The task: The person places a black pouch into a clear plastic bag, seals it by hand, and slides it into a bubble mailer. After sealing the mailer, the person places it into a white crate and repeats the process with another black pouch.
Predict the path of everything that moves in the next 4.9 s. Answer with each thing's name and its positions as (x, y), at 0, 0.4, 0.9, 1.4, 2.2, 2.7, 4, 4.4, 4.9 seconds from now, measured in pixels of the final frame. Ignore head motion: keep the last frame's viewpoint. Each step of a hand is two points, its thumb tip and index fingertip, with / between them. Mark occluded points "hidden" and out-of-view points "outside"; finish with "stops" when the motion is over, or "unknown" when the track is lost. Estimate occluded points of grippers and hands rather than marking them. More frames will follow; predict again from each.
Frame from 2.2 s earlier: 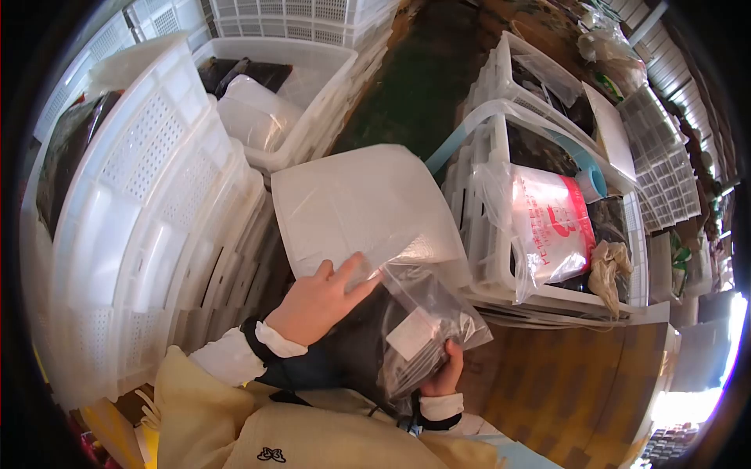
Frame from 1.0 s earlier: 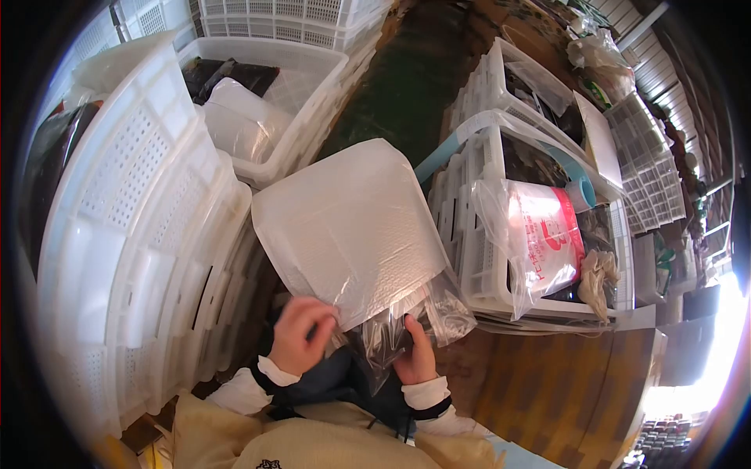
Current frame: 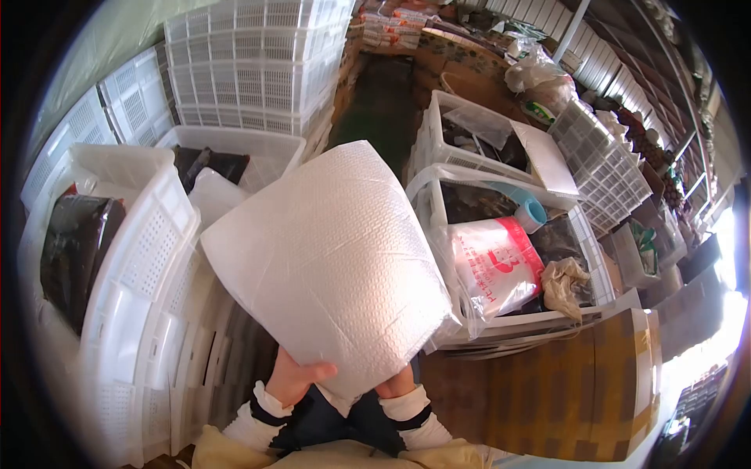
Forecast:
white bubble mailer: (334, 267) (326, 255) (350, 302) (347, 367) (373, 289) (363, 304) (354, 352) (333, 338) (321, 351)
thin adhesive liner strip: hidden hidden hidden hidden hidden hidden (360, 287) (344, 275) (349, 273)
left hand: (335, 372)/(319, 321) (303, 382)/(282, 310) (165, 315)/(206, 279) (228, 314)/(270, 300) (276, 366)/(296, 337) (225, 389)/(275, 336) (303, 327)/(309, 321) (286, 290)/(287, 287) (277, 294)/(279, 286)
right hand: (388, 338)/(374, 323) (386, 351)/(366, 335) (388, 360)/(368, 339) (382, 368)/(365, 342) (544, 426)/(551, 381) (434, 350)/(410, 329) (414, 346)/(410, 346) (329, 321)/(335, 311) (280, 286)/(276, 278)

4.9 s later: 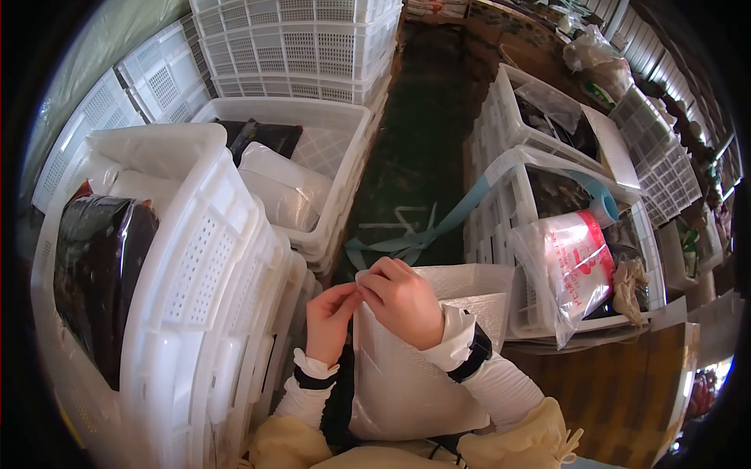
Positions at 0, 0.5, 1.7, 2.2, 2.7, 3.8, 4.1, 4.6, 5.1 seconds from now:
white bubble mailer: (413, 363) (426, 357) (433, 347) (431, 350) (436, 355) (443, 393) (449, 390) (457, 390) (449, 390)
thin adhesive liner strip: (452, 277) (633, 278) hidden hidden hidden hidden hidden hidden hidden
left hand: (357, 297)/(360, 286) (351, 289)/(350, 284) (370, 261)/(372, 226) (375, 311)/(389, 307) (387, 343)/(385, 326) (383, 369)/(386, 361) (369, 371)/(374, 362) (364, 385)/(367, 378) (361, 415)/(347, 365)
right hand: (367, 291)/(363, 282) (682, 266)/(692, 254) (487, 344)/(503, 320) (485, 325)/(477, 319) (502, 332)/(490, 335) (500, 362)/(498, 360) (509, 373)/(508, 367) (534, 372)/(528, 371) (523, 395)/(536, 387)

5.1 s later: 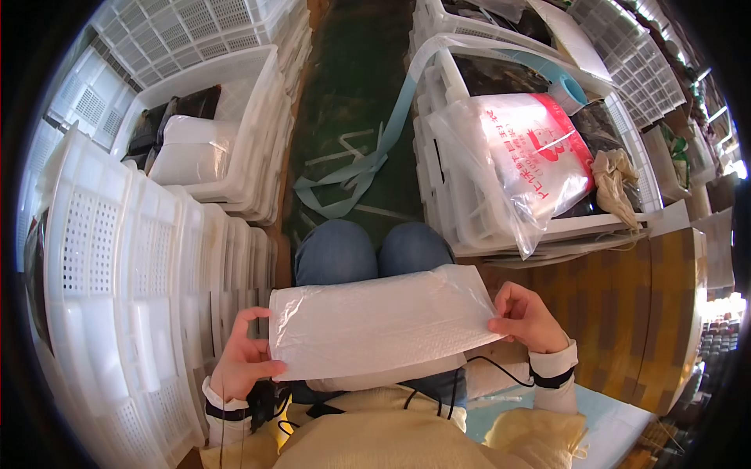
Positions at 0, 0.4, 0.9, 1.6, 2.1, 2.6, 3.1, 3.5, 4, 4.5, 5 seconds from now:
white bubble mailer: (381, 326) (379, 331) (378, 337) (376, 330) (378, 335) (388, 332) (350, 246) (238, 13) (140, 51) outside outside
left hand: (285, 366)/(265, 310) (294, 376)/(266, 312) (315, 361)/(276, 310) (366, 395)/(368, 365) (326, 372)/(299, 339) (334, 333)/(334, 317) (225, 149)/(241, 187) unknown
right hand: (488, 325)/(504, 313) (476, 337)/(495, 329) (455, 328)/(471, 321) (403, 392)/(397, 366) (454, 346)/(459, 319) (426, 301)/(429, 290) (429, 167)/(425, 187) unknown

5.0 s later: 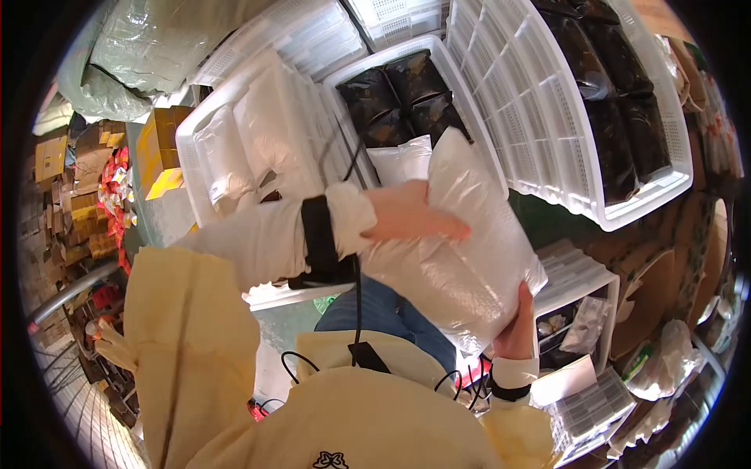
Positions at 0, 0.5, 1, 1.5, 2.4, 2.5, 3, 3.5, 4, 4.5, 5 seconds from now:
white bubble mailer: (460, 252) (478, 175) (455, 173) (459, 172) (460, 162) stops
black pouch: (387, 130) (387, 130) (387, 130) (387, 130) (395, 126) (391, 133) (384, 133) (385, 136) (387, 136) (390, 133) (386, 115)
left hand: (464, 239)/(455, 214) (495, 135)/(493, 132) (465, 146)/(456, 142) (470, 147)/(457, 139) (396, 122)/(385, 119) (377, 127)/(361, 126) (370, 121)/(366, 145) (372, 122)/(365, 145) (370, 124)/(363, 143) (377, 128)/(363, 137) (387, 125)/(354, 115)
right hand: (526, 285)/(505, 272) (528, 226)/(514, 213) (485, 188)/(472, 182) (478, 186)/(474, 187) (451, 156)/(457, 141) (433, 146)/(435, 135) (386, 120)/(406, 121) (381, 120)/(407, 120) (387, 122)/(408, 121) (391, 126)/(412, 119) (391, 121)/(404, 101)

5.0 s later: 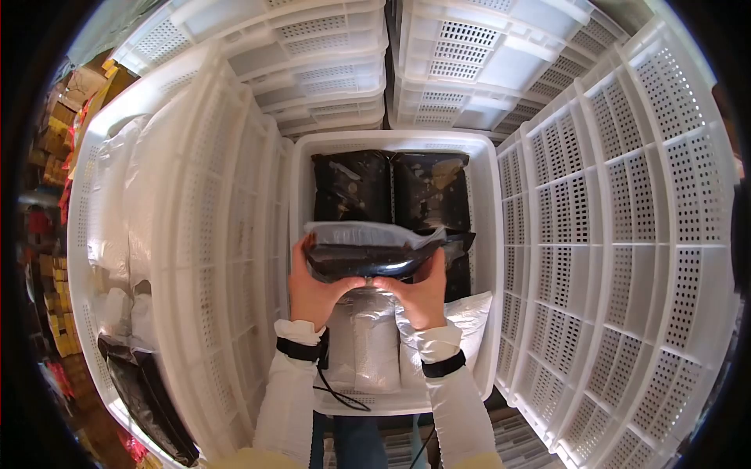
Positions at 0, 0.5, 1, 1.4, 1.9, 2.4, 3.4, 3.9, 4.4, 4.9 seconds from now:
black pouch: (370, 254) (421, 445) outside outside outside outside outside outside outside (274, 459)
left hand: (364, 281)/(315, 233) (396, 412)/(384, 389) outside outside outside outside (287, 460)/(298, 444) (283, 468)/outside (278, 459)/(295, 450) (271, 462)/(300, 455)
right hand: (374, 280)/(411, 246) (438, 439)/(459, 405) outside outside outside outside outside outside outside (287, 465)/outside

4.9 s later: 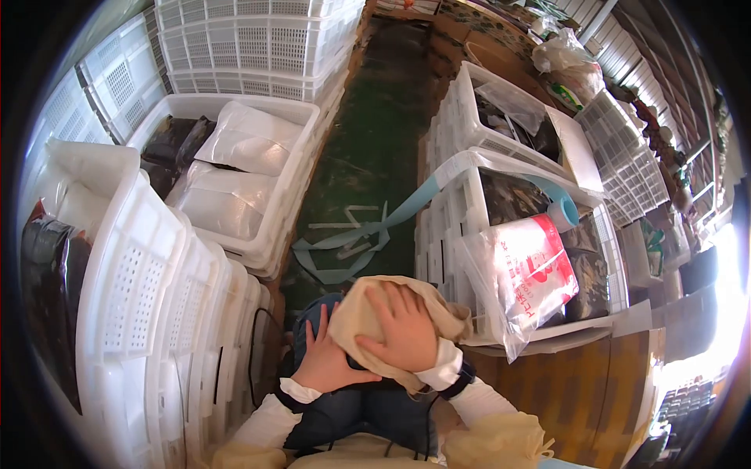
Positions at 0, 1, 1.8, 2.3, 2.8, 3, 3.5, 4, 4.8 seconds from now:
black pouch: (350, 355) hidden (400, 341) (389, 375) (355, 378) (375, 377) (389, 353) (382, 359) (409, 382)
beige cloth: (393, 326) (399, 332) (440, 344) (413, 317) (411, 407) (423, 393) (457, 382) (650, 317) (606, 285)
left hand: (377, 376)/(355, 315) (323, 316)/(347, 312) (395, 353)/(358, 299) (354, 332)/(356, 322) (332, 364)/(319, 344) (359, 359)/(327, 319) (377, 341)/(340, 291) (366, 330)/(336, 297) (516, 308)/(520, 302)
right hand: (365, 336)/(372, 291) (346, 367)/(352, 332) (451, 318)/(424, 308) (420, 371)/(387, 366) (395, 400)/(386, 383) (421, 377)/(417, 380) (463, 384)/(459, 378) (673, 330)/(680, 325) (544, 299)/(548, 291)

